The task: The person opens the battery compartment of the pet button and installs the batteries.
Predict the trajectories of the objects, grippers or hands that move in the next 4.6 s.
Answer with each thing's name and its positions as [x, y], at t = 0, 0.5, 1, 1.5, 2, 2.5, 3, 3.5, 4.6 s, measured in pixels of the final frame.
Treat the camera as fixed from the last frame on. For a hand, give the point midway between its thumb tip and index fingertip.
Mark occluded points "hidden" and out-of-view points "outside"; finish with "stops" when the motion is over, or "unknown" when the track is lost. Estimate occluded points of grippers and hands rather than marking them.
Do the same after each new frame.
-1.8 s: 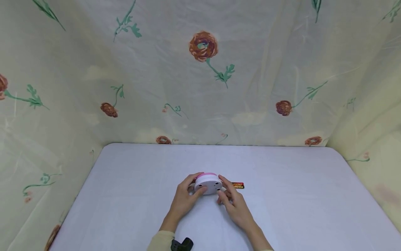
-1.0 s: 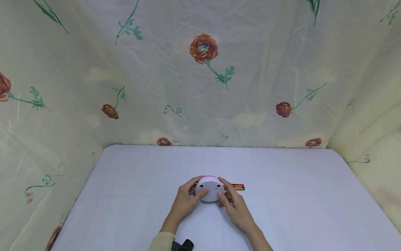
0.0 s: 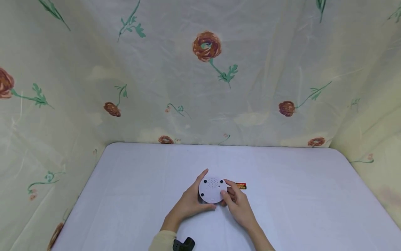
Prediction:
right hand: [227, 181] [226, 182] [226, 181] [224, 186] [222, 188] stops

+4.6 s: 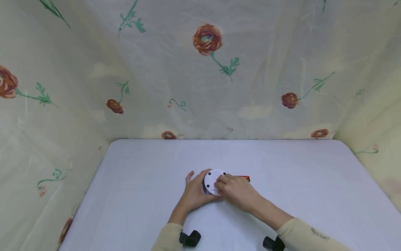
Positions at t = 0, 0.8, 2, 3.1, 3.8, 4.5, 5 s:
white battery cover: [214, 187] [214, 185] [214, 185] [220, 184] [226, 187] [229, 192] [231, 196]
right hand: [225, 185] [225, 184] [226, 184] [232, 184] [238, 187] [242, 193] [243, 198]

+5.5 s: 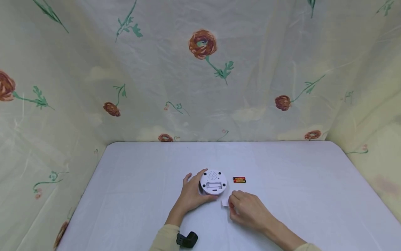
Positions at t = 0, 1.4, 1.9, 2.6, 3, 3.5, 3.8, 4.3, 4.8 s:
right hand: [238, 202] [246, 177] [247, 179] [248, 180] [247, 180] [247, 179] [248, 176] stops

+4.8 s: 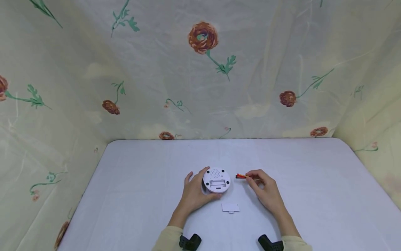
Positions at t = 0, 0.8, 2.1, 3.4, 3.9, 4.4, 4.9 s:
red and black battery: [242, 176] [234, 178] [225, 182] [218, 183] stops
right hand: [251, 173] [243, 174] [235, 177] [230, 180] stops

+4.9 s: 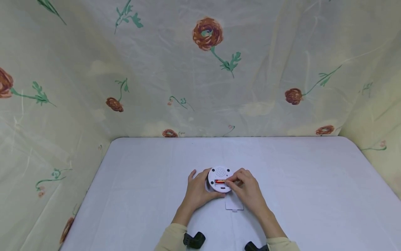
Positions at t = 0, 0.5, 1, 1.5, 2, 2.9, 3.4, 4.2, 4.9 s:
red and black battery: hidden hidden [248, 176] [248, 176] [245, 175] [246, 177] [244, 176] [239, 175] [232, 177]
right hand: [233, 178] [232, 179] [233, 177] [251, 166] [249, 171] [248, 174] [246, 172] [241, 171] [236, 173]

